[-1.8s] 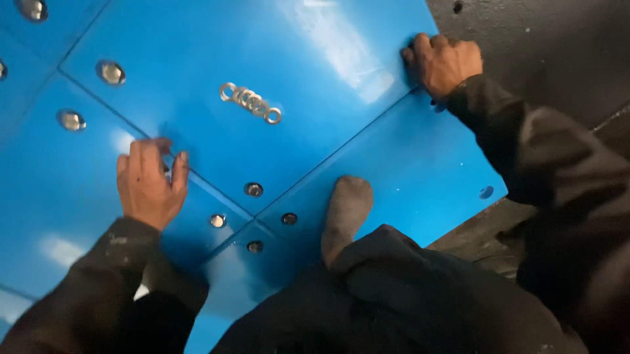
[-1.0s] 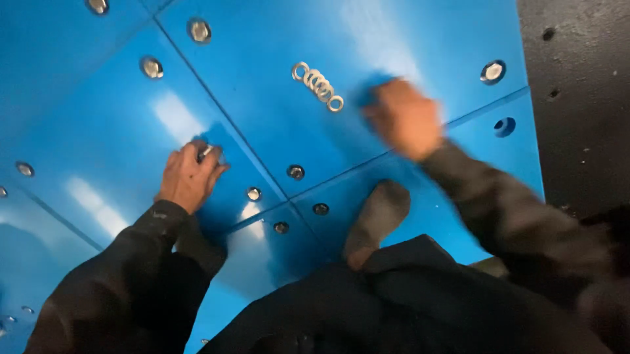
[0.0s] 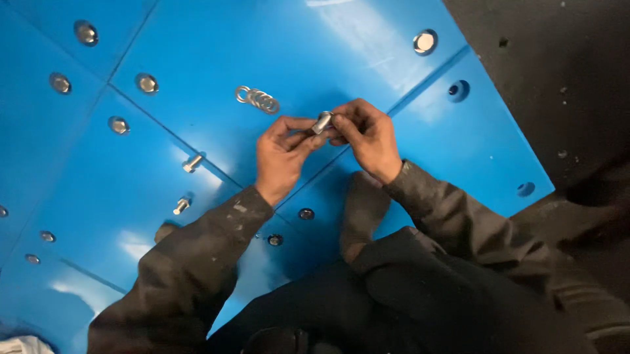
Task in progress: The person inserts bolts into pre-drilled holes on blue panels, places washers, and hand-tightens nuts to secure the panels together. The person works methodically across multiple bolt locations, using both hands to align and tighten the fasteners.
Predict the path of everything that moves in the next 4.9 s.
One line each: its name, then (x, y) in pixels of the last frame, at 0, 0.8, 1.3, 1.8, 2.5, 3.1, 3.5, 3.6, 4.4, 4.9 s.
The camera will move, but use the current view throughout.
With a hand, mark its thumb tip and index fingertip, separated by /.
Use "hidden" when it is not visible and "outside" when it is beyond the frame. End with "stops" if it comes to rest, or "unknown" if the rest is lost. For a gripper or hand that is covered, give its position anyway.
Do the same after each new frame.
silver hex bolt: (322, 123) (466, 98) (459, 94) stops
silver hex bolt: (193, 162) (193, 162) (193, 162) (193, 162) (193, 162) (193, 162) (193, 162) (193, 162) (172, 133) (226, 123)
flat metal washer: (326, 118) (461, 99) (457, 95) hidden hidden hidden hidden hidden hidden hidden
left hand: (318, 140)/(313, 127) (367, 139)/(372, 133) (330, 123)/(334, 117) (284, 109)/(287, 100) (212, 108)/(205, 98) (162, 123)/(153, 119) (172, 167)/(157, 158) (186, 172)/(170, 159) (168, 143)/(164, 141) (217, 126)/(227, 129)
right hand: (338, 119)/(333, 117) (479, 100)/(478, 93) (463, 104)/(468, 87) (469, 102)/(466, 88) (472, 97)/(474, 76) (464, 98)/(456, 84) (463, 98)/(477, 94) (458, 97)/(482, 96) (478, 101)/(475, 85) (334, 122)/(334, 111)

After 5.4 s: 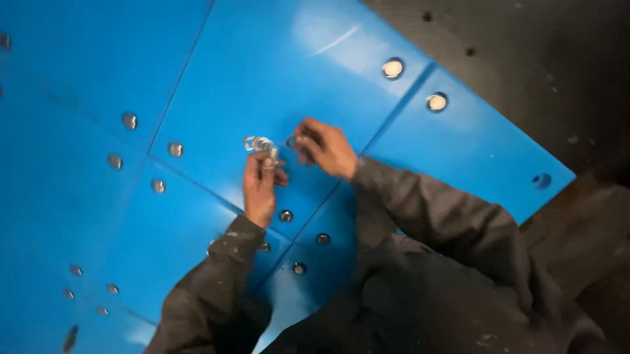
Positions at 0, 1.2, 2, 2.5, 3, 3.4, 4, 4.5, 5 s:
silver hex bolt: (273, 155) (417, 173) (451, 193) (546, 183) stops
flat metal washer: (292, 143) (426, 172) (453, 196) hidden hidden hidden hidden hidden hidden
left hand: (268, 159)/(275, 158) (415, 173)/(416, 177) (454, 184)/(456, 184) (403, 158)/(405, 157) (386, 145)/(386, 142) stops
right hand: (299, 142)/(300, 138) (431, 175)/(425, 162) (456, 203)/(472, 194) (555, 179)/(558, 175) (542, 182)/(554, 180) (546, 182)/(557, 176) (545, 184)/(562, 179) (542, 186)/(552, 182) (540, 182)/(557, 182)

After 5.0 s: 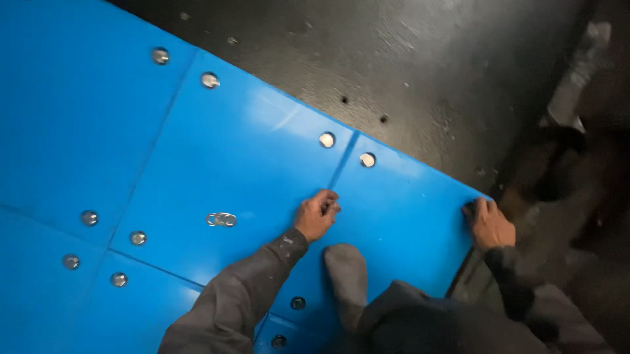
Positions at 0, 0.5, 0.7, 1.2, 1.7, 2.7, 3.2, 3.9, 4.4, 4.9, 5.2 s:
left hand: (336, 204)/(336, 198) (334, 204)/(337, 199) (337, 205)/(339, 201) (337, 204)/(338, 201) (340, 206)/(340, 201) (320, 208)/(321, 203) stops
right hand: (466, 210)/(479, 207) (475, 211)/(483, 205) (471, 210)/(479, 200) (476, 217)/(468, 205) (467, 209)/(479, 210) (469, 213)/(479, 205) (475, 219)/(460, 207) (474, 219)/(469, 205) (470, 214)/(475, 207) (471, 210)/(483, 204) (470, 213)/(478, 202)

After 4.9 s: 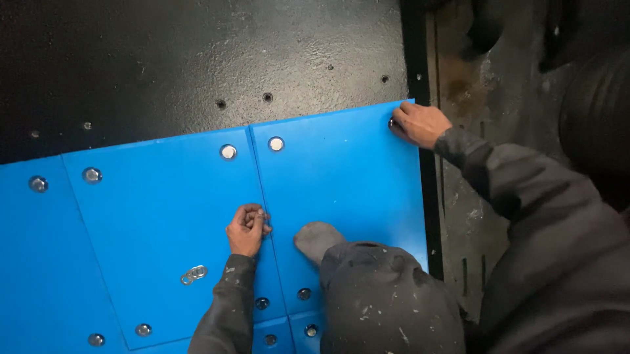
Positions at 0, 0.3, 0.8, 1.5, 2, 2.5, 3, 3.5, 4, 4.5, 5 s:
right hand: (393, 126)/(401, 114) (395, 129)/(396, 115) (404, 134)/(398, 117) (393, 125)/(399, 112) (399, 127)/(395, 121) (400, 130)/(383, 119) (403, 126)/(396, 116) (394, 131)/(399, 120) (399, 126)/(413, 122) (399, 132)/(402, 119) (393, 129)/(401, 117)

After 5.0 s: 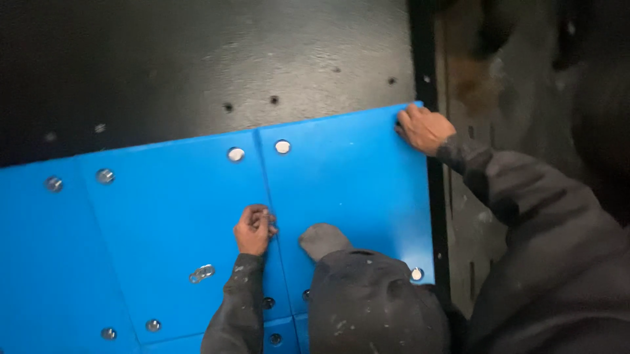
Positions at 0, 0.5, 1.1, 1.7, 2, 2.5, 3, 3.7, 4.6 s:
left hand: (264, 212)/(265, 210) (266, 212)/(267, 211) (263, 213)/(264, 213) (143, 148)/(132, 138) (186, 149)/(178, 131) (295, 150)/(295, 131) (287, 150)/(286, 128) stops
right hand: (398, 132)/(406, 120) (397, 131)/(409, 123) (399, 130)/(402, 115) (398, 122)/(400, 103) (405, 129)/(409, 105) (497, 226)/(505, 205) (421, 125)/(424, 108) (417, 137)/(417, 131) (396, 133)/(415, 137)

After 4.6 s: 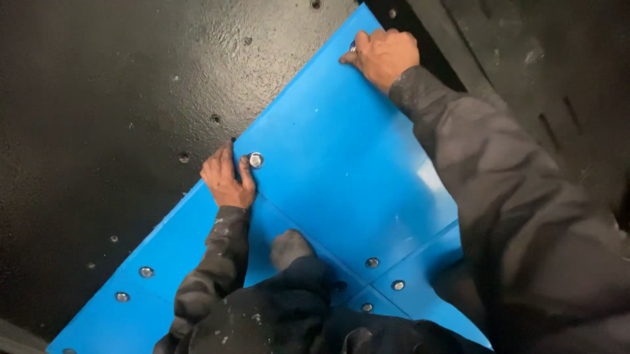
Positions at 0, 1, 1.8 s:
right hand: (344, 58)/(367, 46) (360, 50)/(371, 46) (367, 48)/(361, 39)

